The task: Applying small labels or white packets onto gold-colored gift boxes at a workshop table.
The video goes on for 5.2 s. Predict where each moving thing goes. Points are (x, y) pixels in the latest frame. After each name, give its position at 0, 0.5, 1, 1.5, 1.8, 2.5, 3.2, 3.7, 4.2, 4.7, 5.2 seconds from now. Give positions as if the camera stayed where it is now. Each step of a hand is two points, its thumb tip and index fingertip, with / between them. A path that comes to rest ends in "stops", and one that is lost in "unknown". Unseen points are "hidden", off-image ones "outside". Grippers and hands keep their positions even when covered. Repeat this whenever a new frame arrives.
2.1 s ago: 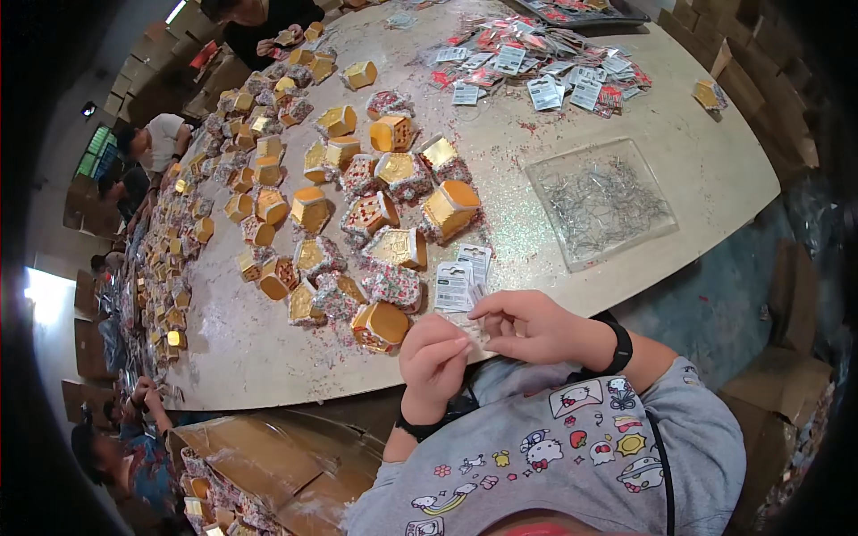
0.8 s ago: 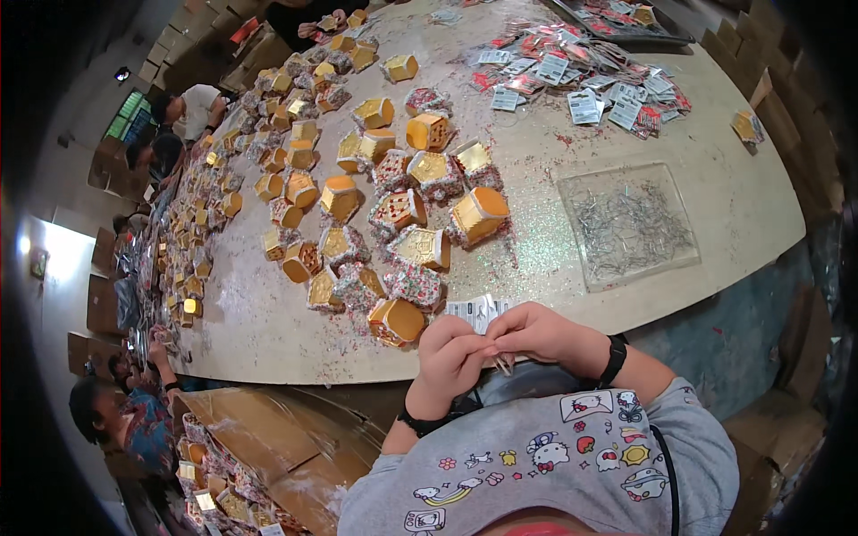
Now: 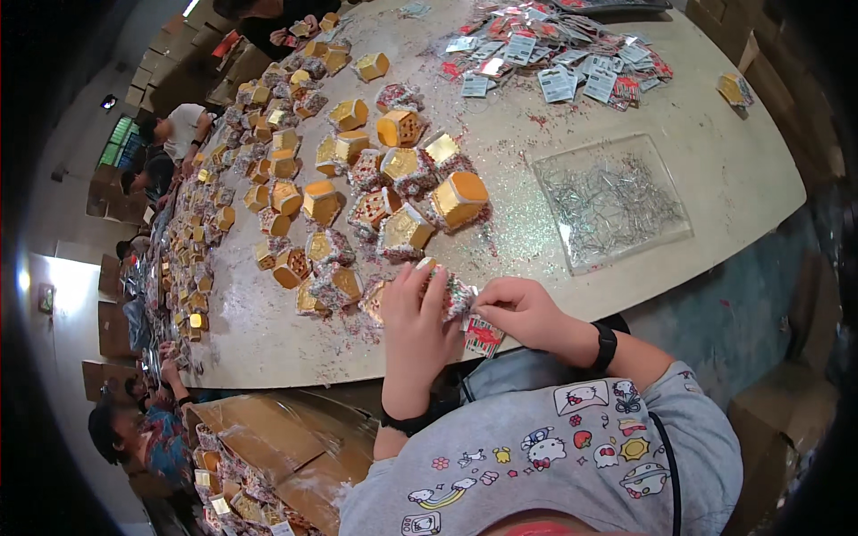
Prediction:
gold gingerbread house ornament: (437, 288) (436, 287) (430, 287) (428, 288) (426, 290) (430, 293) (430, 292) (432, 298) (422, 271) stops
red and white paper hang tag: (484, 335) (483, 333) (483, 331) (484, 331) (483, 333) (481, 337) (475, 339) (474, 337) (484, 304) (486, 270) (494, 264)
left hand: (451, 312)/(439, 268) (453, 312)/(446, 281) (445, 314)/(449, 286) (445, 314)/(452, 289) (443, 315)/(452, 293) (445, 315)/(456, 295) (443, 319)/(445, 298) (441, 326)/(440, 306) (446, 321)/(433, 305) (445, 341)/(436, 321) (415, 337)/(416, 323)
right hand: (478, 314)/(472, 312) (481, 303)/(476, 300) (481, 302)/(477, 300) (481, 301)/(476, 299) (478, 303)/(474, 301) (481, 305)/(477, 300) (472, 313)/(468, 305) (470, 319)/(468, 314) (487, 293)/(485, 293) (475, 319)/(472, 309) (476, 320)/(468, 302)

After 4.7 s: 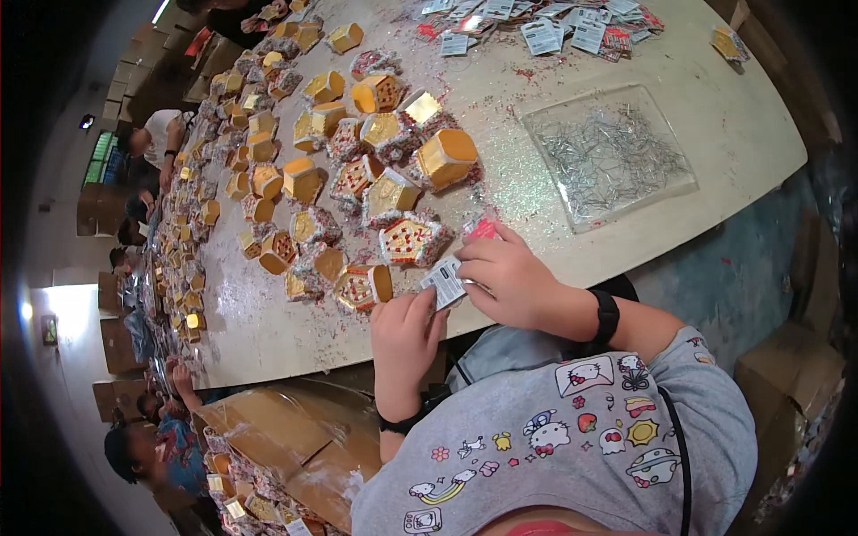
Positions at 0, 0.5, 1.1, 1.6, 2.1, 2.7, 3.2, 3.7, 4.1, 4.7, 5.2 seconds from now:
left hand: (443, 313)/(432, 293) (411, 312)/(410, 297) (411, 298)/(408, 292) (423, 297)/(416, 293) stops
right hand: (472, 288)/(469, 277) (474, 289)/(464, 270) (595, 180)/(588, 158) (613, 162)/(608, 154) (612, 146)/(608, 141) (612, 130)/(615, 134) (607, 133)/(606, 135) (609, 132)/(609, 138) (615, 152)/(615, 140) (628, 147)/(628, 147) (628, 133)/(627, 128)

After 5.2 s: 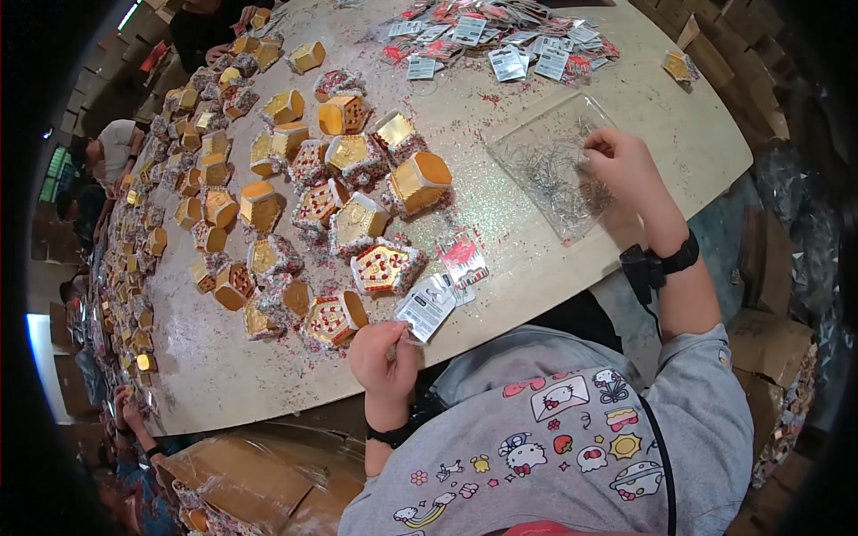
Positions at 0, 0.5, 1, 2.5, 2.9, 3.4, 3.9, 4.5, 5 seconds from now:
right hand: (590, 153)/(588, 149) (526, 229)/(522, 219) (443, 332)/(436, 327) (443, 339)/(431, 339) (445, 345)/(430, 343) (443, 334)/(434, 335) (442, 323)/(434, 319) (442, 322)/(431, 320) (444, 343)/(434, 343)

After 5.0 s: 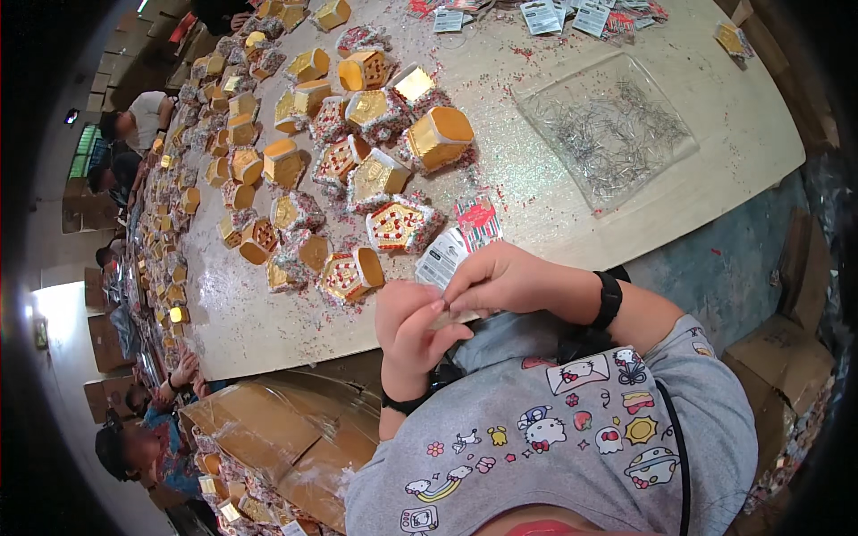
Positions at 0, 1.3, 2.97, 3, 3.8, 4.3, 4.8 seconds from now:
gold gingerbread house ornament: (350, 275) (350, 275) (395, 283) (393, 284) (397, 291) (396, 291) (378, 239)
red and white paper hang tag: (440, 261) (439, 264) (445, 245) (445, 245) (444, 250) (442, 248) (451, 242)
left hand: (475, 326)/(440, 301) (396, 292)/(364, 260) (358, 307)/(357, 260) (354, 307)/(359, 259) (359, 323)/(360, 259) (361, 316)/(352, 258) (368, 268)/(321, 228)
right hand: (455, 308)/(446, 307) (460, 302)/(452, 298) (459, 280)/(453, 269) (457, 282)/(451, 271) (459, 300)/(455, 285) (458, 291)/(456, 279) (476, 240)/(465, 244)

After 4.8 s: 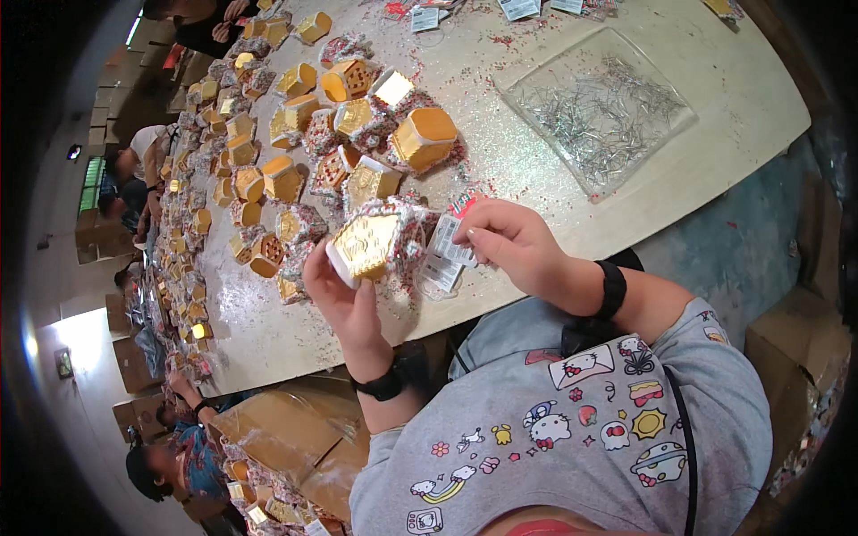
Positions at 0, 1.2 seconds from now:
left hand: (369, 275)/(321, 241) (429, 309)/(411, 283)
right hand: (467, 238)/(458, 243) (497, 200)/(483, 201)

